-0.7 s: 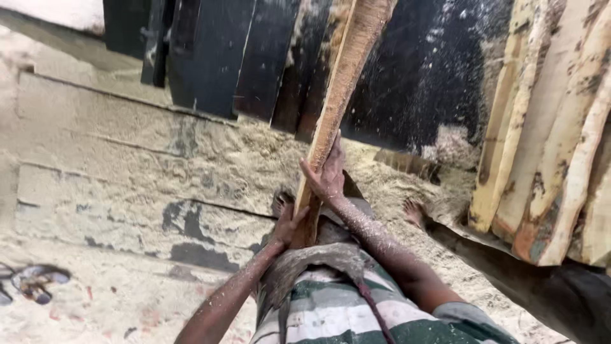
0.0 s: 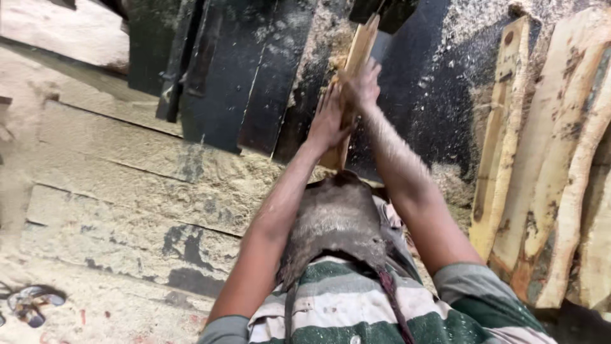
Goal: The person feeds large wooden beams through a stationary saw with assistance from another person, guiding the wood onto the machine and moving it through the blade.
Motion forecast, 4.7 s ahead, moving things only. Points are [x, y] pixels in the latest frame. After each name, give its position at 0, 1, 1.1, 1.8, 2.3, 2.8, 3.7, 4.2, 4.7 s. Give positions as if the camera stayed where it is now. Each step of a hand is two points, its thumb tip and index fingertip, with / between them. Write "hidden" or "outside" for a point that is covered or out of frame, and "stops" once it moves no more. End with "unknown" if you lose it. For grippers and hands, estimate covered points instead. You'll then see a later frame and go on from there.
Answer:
reddish-brown wooden plank: [351, 88] [357, 86] [359, 88] [395, 63] [425, 43] [412, 112] [338, 154] [342, 124] [361, 80]
left hand: [355, 127]/[340, 89] [339, 124]/[342, 113] [337, 129]/[337, 117] [298, 269]/[293, 266] [264, 248]/[265, 240] [295, 233]/[291, 225] [315, 267]/[313, 266] [323, 220]/[311, 201] [357, 130]/[347, 93]
right hand: [343, 74]/[371, 64] [373, 101]/[375, 90] [379, 91]/[381, 78] [422, 57]/[423, 45] [420, 120]/[424, 111] [413, 102]/[451, 96] [317, 181]/[342, 171] [321, 145]/[349, 135] [347, 94]/[367, 87]

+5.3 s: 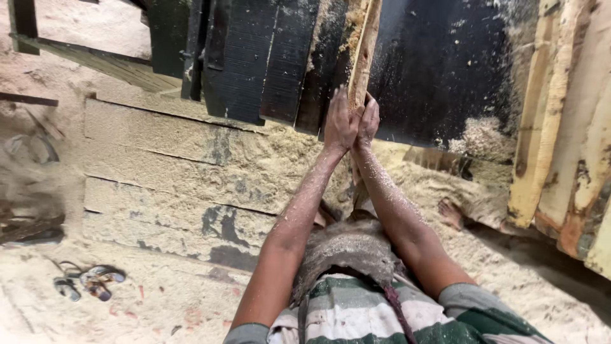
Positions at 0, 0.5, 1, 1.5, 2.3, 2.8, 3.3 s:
reddish-brown wooden plank: [363, 53] [392, 22] [384, 11] hidden hidden hidden hidden
narrow yellow plank with a dark knot: [538, 110] [538, 110] [538, 110] [511, 132] [332, 129] [343, 97] [344, 71]
left hand: [360, 106]/[343, 85] [389, 52]/[376, 25] [380, 134]/[371, 121] [386, 176]/[383, 170] [313, 232]/[303, 220] [327, 188]/[316, 188] [336, 166]/[308, 141]
right hand: [371, 103]/[363, 92] [401, 54]/[392, 50] [462, 2]/[455, 28] [510, 139]/[568, 134] [309, 163]/[341, 152] [324, 117]/[353, 107] [323, 102]/[356, 82]

